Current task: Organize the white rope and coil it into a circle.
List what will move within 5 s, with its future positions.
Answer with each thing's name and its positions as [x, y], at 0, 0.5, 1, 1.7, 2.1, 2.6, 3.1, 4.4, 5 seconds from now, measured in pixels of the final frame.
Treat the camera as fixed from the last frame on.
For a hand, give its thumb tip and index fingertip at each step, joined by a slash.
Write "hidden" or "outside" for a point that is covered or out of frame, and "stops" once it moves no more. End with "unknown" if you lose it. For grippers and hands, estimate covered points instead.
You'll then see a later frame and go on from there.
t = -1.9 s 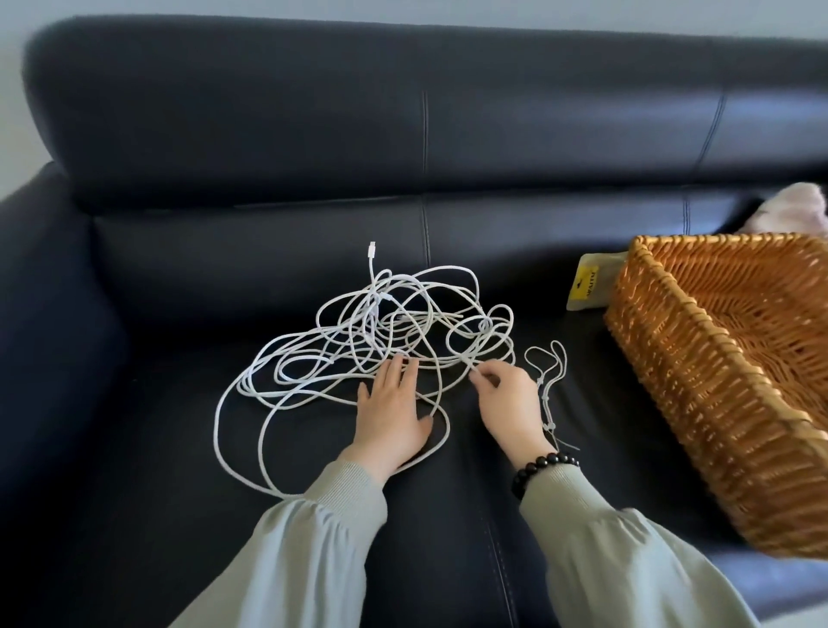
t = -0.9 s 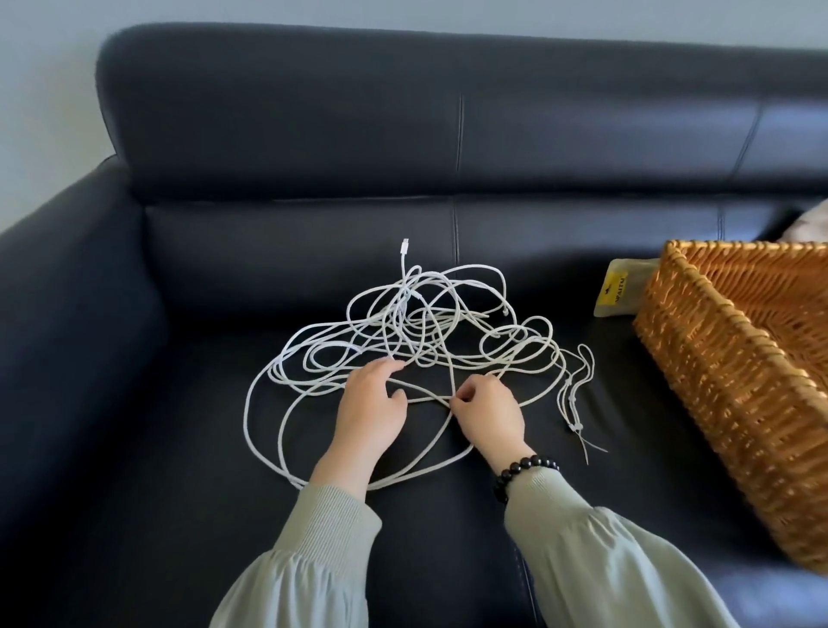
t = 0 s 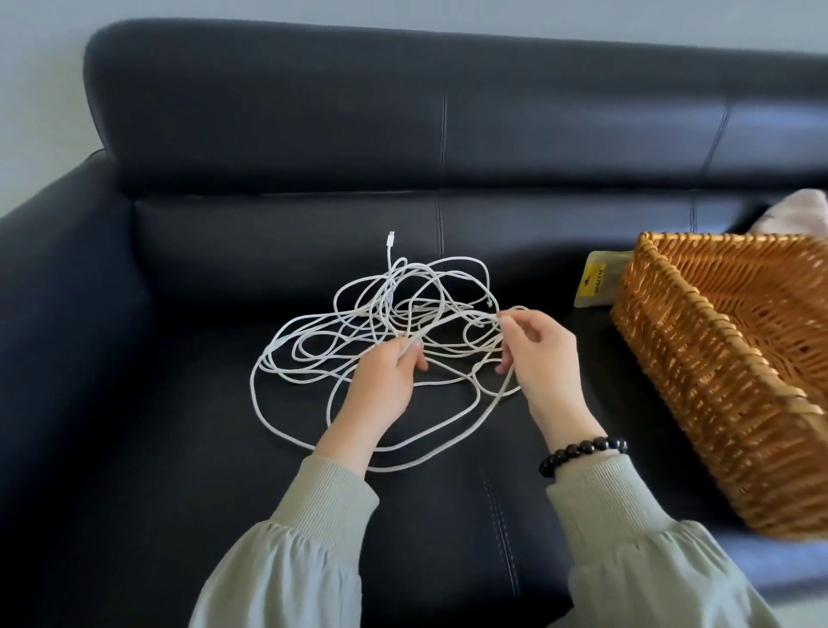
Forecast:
long white cable: [395, 329] [398, 326] [401, 319] [399, 318] [400, 334] [405, 337] [401, 330] [410, 327] [414, 338]
left hand: [410, 339]/[421, 367] [400, 364]/[418, 345] [386, 323]/[406, 332] [377, 299]/[399, 329] [451, 397]/[456, 390] [479, 400]/[458, 419] [396, 299]/[387, 338] [463, 360]/[456, 363] [504, 408]/[452, 418]
right hand: [507, 318]/[495, 318] [490, 340]/[476, 352] [490, 345]/[484, 343] [462, 369]/[457, 370] [488, 327]/[479, 323] [461, 353]/[460, 357] [497, 363]/[473, 350] [500, 336]/[493, 335] [476, 346]/[477, 353]

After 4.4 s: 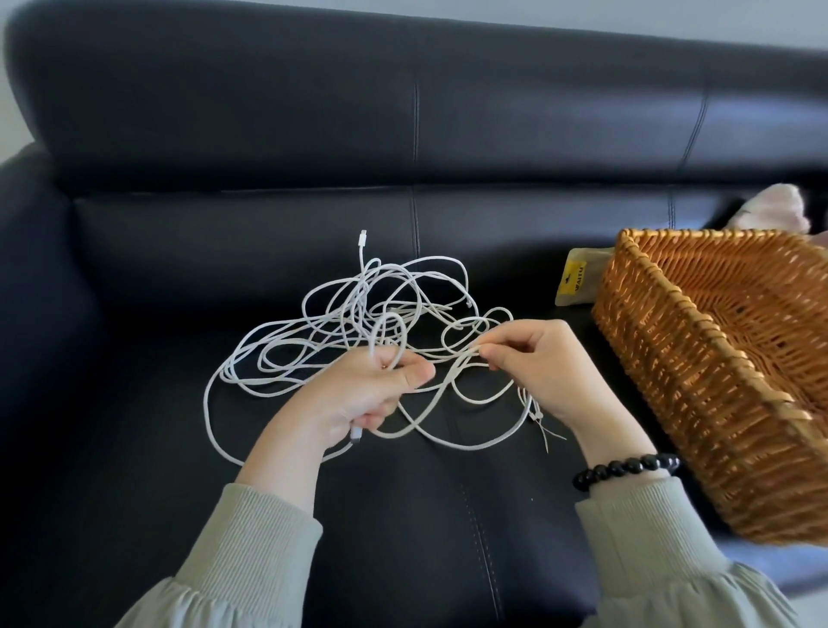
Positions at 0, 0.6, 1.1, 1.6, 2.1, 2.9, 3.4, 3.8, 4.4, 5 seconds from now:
long white cable: [382, 334] [386, 346] [389, 349] [389, 348] [389, 327] [381, 329] [358, 321] [364, 310] [395, 350] [394, 350]
left hand: [438, 373]/[431, 375] [483, 423]/[426, 437] [467, 395]/[446, 429] [461, 377]/[433, 415] [419, 333]/[425, 373] [446, 341]/[448, 355] [374, 317]/[398, 350] [351, 303]/[364, 335] [442, 416]/[437, 402] [480, 430]/[428, 434]
right hand: [477, 345]/[469, 344] [451, 356]/[452, 365] [467, 349]/[457, 352] [473, 337]/[473, 356] [498, 342]/[493, 339] [455, 376]/[461, 372] [453, 401]/[453, 407] [448, 395]/[482, 422] [465, 367]/[462, 370] [448, 355]/[456, 363]

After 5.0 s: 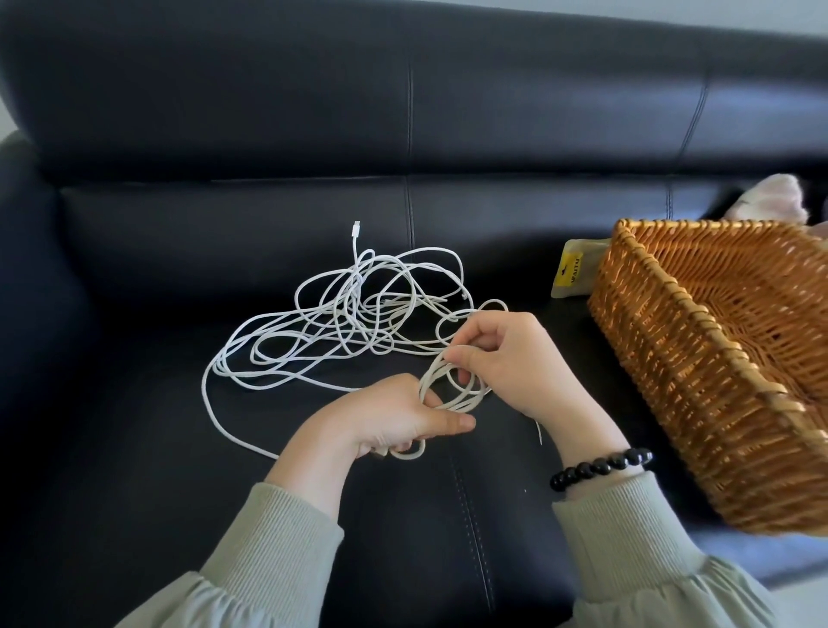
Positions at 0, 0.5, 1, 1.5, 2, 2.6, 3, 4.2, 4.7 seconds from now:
long white cable: [386, 342] [419, 353] [374, 308] [372, 305] [342, 310] [354, 300] [360, 315] [384, 343] [413, 360]
left hand: [473, 421]/[420, 426] [471, 377]/[411, 413] [395, 313]/[391, 356] [425, 329]/[435, 340] [359, 298]/[370, 341] [337, 290]/[350, 331] [343, 301]/[345, 337] [468, 411]/[434, 439] [466, 403]/[430, 430]
right hand: [441, 347]/[448, 355] [460, 324]/[484, 348] [487, 319]/[477, 325] [443, 358]/[448, 370] [446, 392]/[447, 413] [448, 358]/[502, 378] [478, 362]/[460, 362] [444, 347]/[445, 348] [448, 366]/[438, 352]

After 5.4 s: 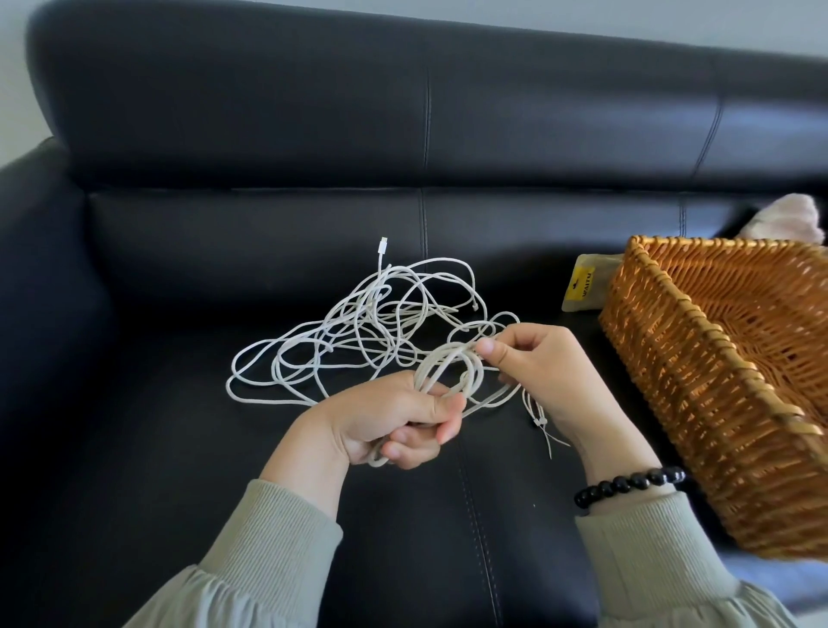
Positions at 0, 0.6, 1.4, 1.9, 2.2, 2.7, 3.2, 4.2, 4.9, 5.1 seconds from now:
long white cable: [424, 363] [404, 320] [392, 322] [382, 313] [383, 316] [386, 358] [401, 342] [422, 343] [437, 368] [436, 368]
left hand: [468, 399]/[441, 436] [433, 318]/[422, 381] [412, 309]/[445, 374] [400, 300]/[452, 337] [432, 323]/[429, 355] [362, 296]/[384, 325] [373, 299]/[386, 333] [473, 378]/[451, 398] [484, 414]/[454, 441] [479, 410]/[441, 439]
right hand: [472, 338]/[491, 363] [482, 326]/[475, 373] [497, 338]/[494, 340] [462, 368]/[456, 363] [459, 379]/[451, 377] [453, 403]/[450, 418] [455, 372]/[522, 384] [492, 327]/[490, 328] [464, 344]/[467, 353] [458, 356]/[464, 347]

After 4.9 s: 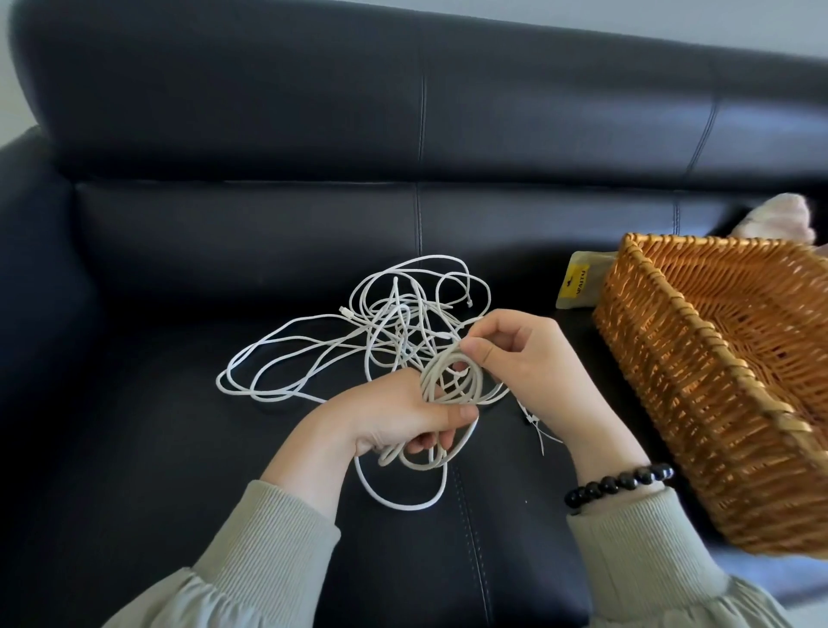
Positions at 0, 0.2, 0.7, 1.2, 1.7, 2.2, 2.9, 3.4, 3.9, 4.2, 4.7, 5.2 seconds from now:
long white cable: [430, 364] [429, 364] [430, 359] [415, 318] [414, 333] [416, 338] [411, 315] [423, 358] [399, 360] [424, 356] [412, 370] [396, 349]
left hand: [476, 410]/[446, 437] [472, 406]/[433, 435] [474, 412]/[443, 419] [426, 321]/[410, 361] [402, 303]/[394, 345] [388, 293]/[378, 338] [385, 304]/[376, 344] [387, 325]/[369, 359] [421, 370]/[408, 441] [428, 359]/[428, 434] [370, 333]/[429, 356] [425, 352]/[428, 382]
right hand: [457, 339]/[459, 348] [450, 352]/[457, 342] [459, 335]/[457, 345] [464, 432]/[446, 393] [480, 357]/[477, 334] [526, 326]/[525, 338] [507, 212]/[494, 167] [479, 294]/[490, 288] [470, 315]/[465, 348] [484, 337]/[459, 351] [467, 376]/[452, 399] [428, 388]/[431, 404]

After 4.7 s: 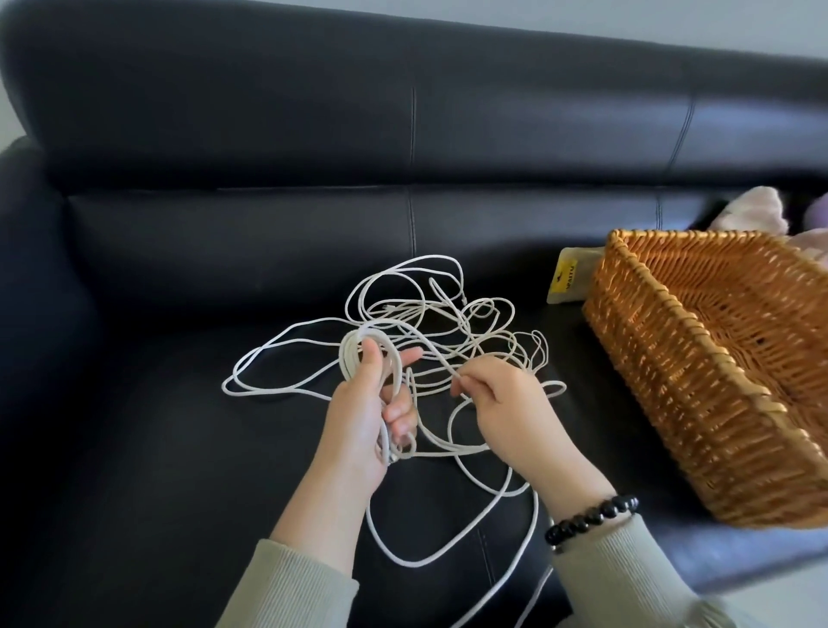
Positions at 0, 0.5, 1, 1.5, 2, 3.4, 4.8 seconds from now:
long white cable: [414, 369] [398, 350] [397, 388] [407, 371] [419, 377] [422, 374] [398, 370]
left hand: [373, 336]/[430, 356] [426, 352]/[431, 380] [340, 315]/[366, 349] [306, 298]/[319, 337] [414, 361]/[391, 384] [410, 335]/[392, 383] [374, 309]/[370, 363]
right hand: [467, 374]/[454, 395] [430, 386]/[433, 401] [427, 399]/[415, 418] [480, 354]/[488, 369] [461, 341]/[470, 359] [455, 369]/[469, 388] [411, 364]/[407, 384]

